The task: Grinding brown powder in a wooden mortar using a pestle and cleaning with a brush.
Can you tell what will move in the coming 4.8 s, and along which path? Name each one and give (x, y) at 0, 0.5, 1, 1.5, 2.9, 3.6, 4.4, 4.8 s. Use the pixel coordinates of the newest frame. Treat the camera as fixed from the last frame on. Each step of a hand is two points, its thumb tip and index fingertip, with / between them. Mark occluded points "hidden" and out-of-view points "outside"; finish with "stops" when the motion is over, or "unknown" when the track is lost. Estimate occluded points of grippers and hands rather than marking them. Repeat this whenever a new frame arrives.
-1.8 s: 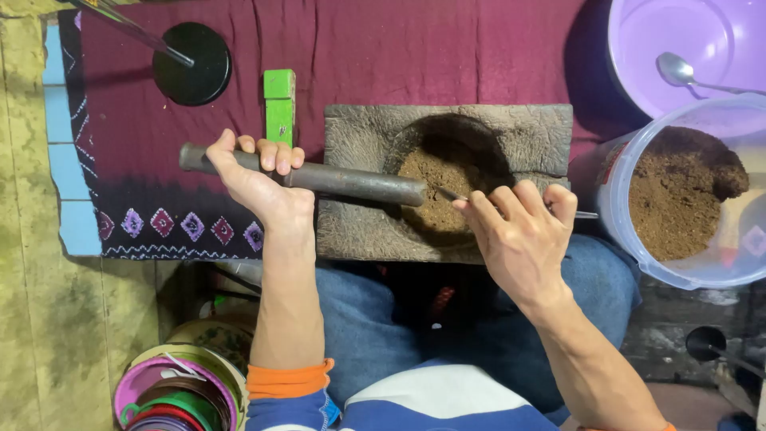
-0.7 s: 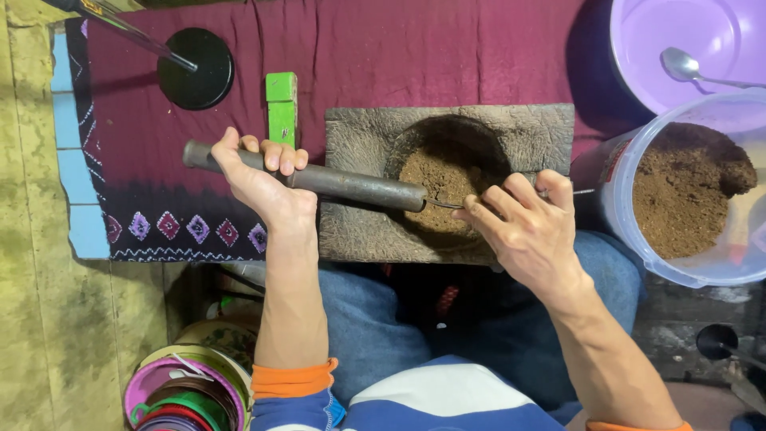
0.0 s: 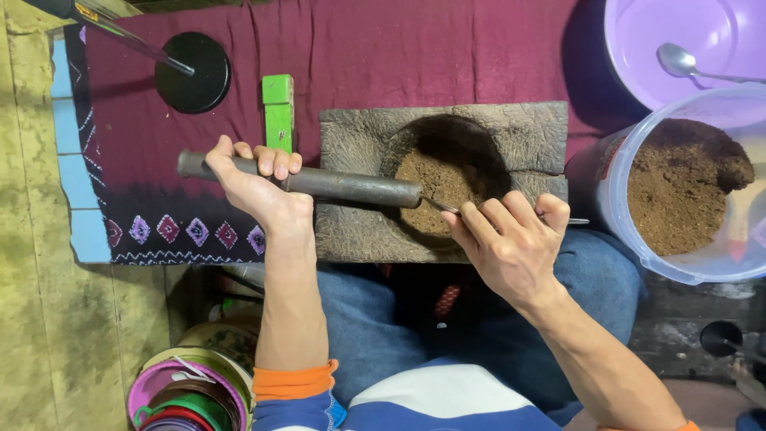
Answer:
dark cylindrical pestle: (302, 181) (301, 180) (301, 181) (301, 181) (301, 180) (301, 180) (304, 186) (316, 192)
long metal spoon: (500, 215) (497, 216) (501, 208) (498, 213) (499, 208) stops
left hand: (226, 138)/(246, 157) (225, 139)/(245, 156) (225, 139)/(244, 157) (225, 137)/(246, 157) (228, 136)/(247, 155) (228, 137)/(246, 156) (240, 163)/(243, 170) (187, 164)/(246, 174)
right hand: (451, 212)/(468, 215) (450, 212)/(466, 216) (456, 199)/(471, 205) (448, 209)/(463, 210) (452, 204)/(467, 207) (454, 203)/(467, 203) (467, 192)/(478, 194) (485, 197)/(488, 196)

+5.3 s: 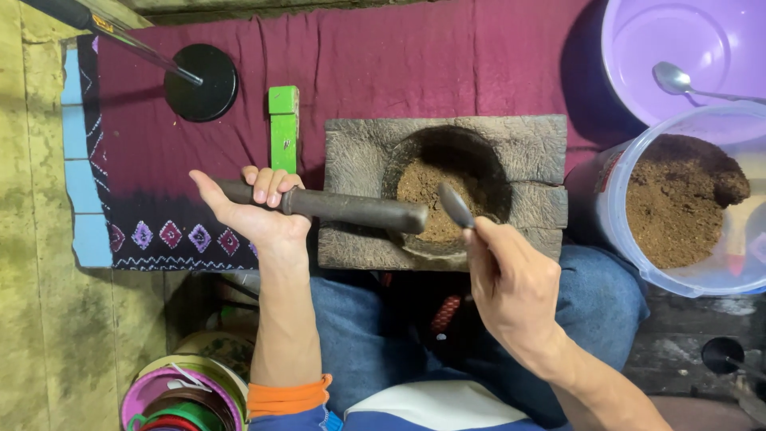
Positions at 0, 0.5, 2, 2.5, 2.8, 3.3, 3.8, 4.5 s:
long metal spoon: (474, 232) (472, 233) (485, 245) (460, 239) (460, 238) (448, 262) (445, 260) (458, 242)
left hand: (193, 177)/(248, 184) (209, 183)/(247, 194) (196, 205)/(246, 193) (195, 201)/(245, 191) (201, 195)/(244, 190) (193, 204)/(245, 193) (187, 208)/(241, 196) (194, 202)/(247, 190)
right hand: (468, 233)/(467, 227) (468, 237)/(470, 226) (480, 248)/(479, 236) (456, 240)/(454, 232) (459, 238)/(454, 234) (445, 262)/(443, 256) (458, 263)/(441, 250) (453, 244)/(452, 233)

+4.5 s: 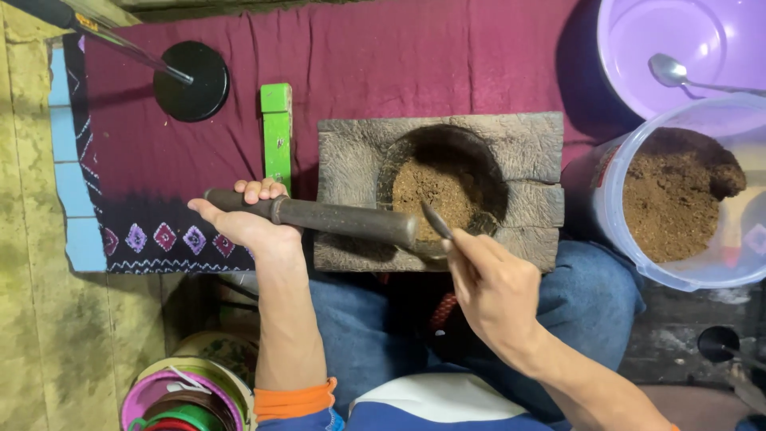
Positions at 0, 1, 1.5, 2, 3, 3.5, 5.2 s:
dark cylindrical pestle: (309, 214) (307, 208) (305, 208) (300, 206) (296, 206) (309, 228) (384, 228)
long metal spoon: (455, 243) (456, 263) (456, 266) (462, 255) (540, 251) (693, 232) (706, 196)
paintbrush with red-tipped handle: (733, 220) (733, 220) (733, 220) (733, 220) (733, 220) (733, 220) outside
left hand: (186, 206)/(240, 193) (188, 210)/(239, 194) (186, 211)/(238, 193) (187, 209)/(236, 196) (175, 223)/(230, 205) (181, 256)/(243, 219) (256, 237)/(310, 213)
right hand: (450, 245)/(449, 234) (446, 266)/(447, 254) (445, 268)/(446, 258) (450, 258)/(452, 254) (551, 276)/(547, 249) (721, 254)/(701, 228) outside

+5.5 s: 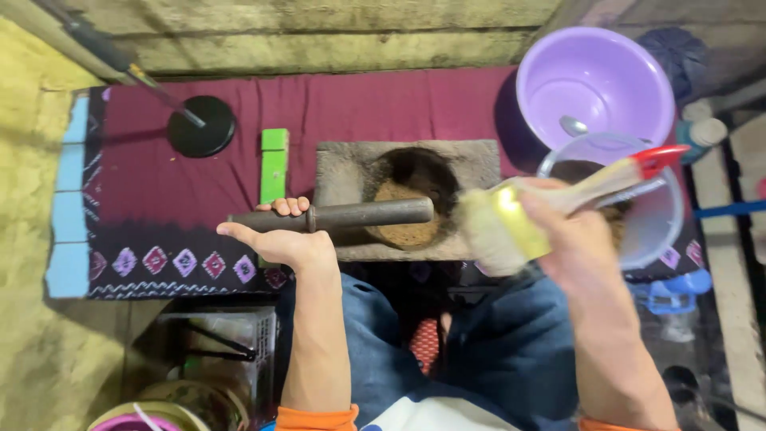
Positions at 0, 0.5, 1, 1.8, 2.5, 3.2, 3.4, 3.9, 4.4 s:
dark cylindrical pestle: (326, 218) (264, 212) (291, 209) (296, 207) (297, 205) (297, 191) (287, 199) (288, 194) (293, 190)
paintbrush with red-tipped handle: (563, 201) (296, 203) (420, 173) (465, 198) (447, 189) (305, 212) (367, 185) (397, 194) (446, 178)
left hand: (219, 230)/(266, 211) (184, 230)/(230, 206) (187, 227)/(230, 206) (202, 226)/(239, 211) (206, 223)/(238, 212) (199, 195)/(217, 205) (204, 191)/(223, 207) (197, 195)/(220, 203) (201, 182)/(225, 189)
right hand: (531, 196)/(543, 176) (272, 208)/(269, 184) (388, 175)/(389, 157) (429, 178)/(443, 164) (416, 168)/(428, 157) (298, 213)/(295, 185) (354, 180)/(356, 159) (378, 178)/(385, 161) (419, 160)/(425, 153)

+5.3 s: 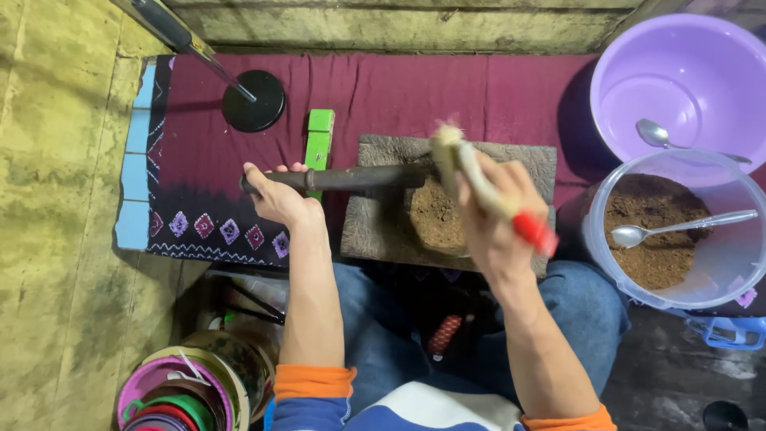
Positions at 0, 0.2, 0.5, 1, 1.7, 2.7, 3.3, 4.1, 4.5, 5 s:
paintbrush with red-tipped handle: (481, 186) (441, 205) (420, 222) (431, 217) (493, 202) (490, 213) (481, 201) (464, 207) (452, 214) (451, 212)
left hand: (247, 163)/(269, 174) (248, 165)/(264, 179) (247, 163)/(257, 178) (252, 163)/(253, 177) (261, 160)/(265, 173) (284, 169)/(272, 180) (311, 196)/(281, 187) (324, 212)/(319, 229) (340, 190)/(334, 203) (339, 196)/(330, 200)
right hand: (456, 179)/(463, 162) (430, 204)/(435, 184) (413, 216)/(422, 197) (430, 209)/(431, 191) (465, 183)/(476, 175) (470, 187)/(477, 175) (461, 181)/(473, 169) (443, 189)/(454, 177) (436, 193)/(447, 180) (432, 196)/(444, 184)

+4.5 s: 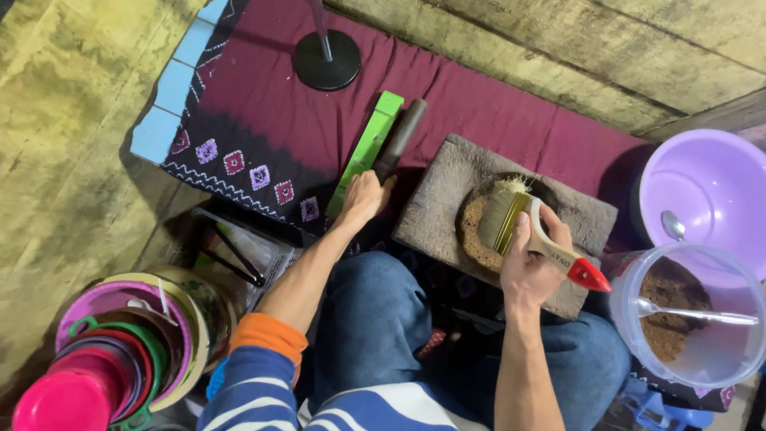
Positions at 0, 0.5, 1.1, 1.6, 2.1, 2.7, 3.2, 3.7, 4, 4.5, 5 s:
dark cylindrical pestle: (393, 152) (389, 151) (389, 153) (431, 123) stops
paintbrush with red-tipped handle: (535, 235) (532, 233) (529, 234) (632, 337) (647, 278) outside outside outside outside (686, 295) (670, 312)
clear plastic tub of brown powder: (692, 314) (692, 314) (692, 314) (692, 314) (692, 314) (692, 314) (723, 342) outside outside stops
purple plastic basin: (711, 201) (711, 201) (711, 201) (711, 201) (711, 201) (711, 201) (711, 201) (711, 201) (711, 201) (704, 206) (684, 231)
left hand: (393, 175)/(378, 185) (390, 181)/(376, 181) (384, 190)/(372, 182) (452, 199)/(440, 188) (496, 245)/(478, 207) (705, 332)/(713, 278) (726, 319)/(744, 285) outside (763, 309)/(758, 274) (627, 242)/(647, 229) (668, 219)/(677, 197)
right hand: (527, 210)/(541, 202) (519, 212)/(533, 205) (514, 212)/(528, 205) (615, 313)/(642, 308) (634, 268)/(642, 265) outside outside outside outside (684, 281)/(699, 263) (662, 295)/(658, 278)

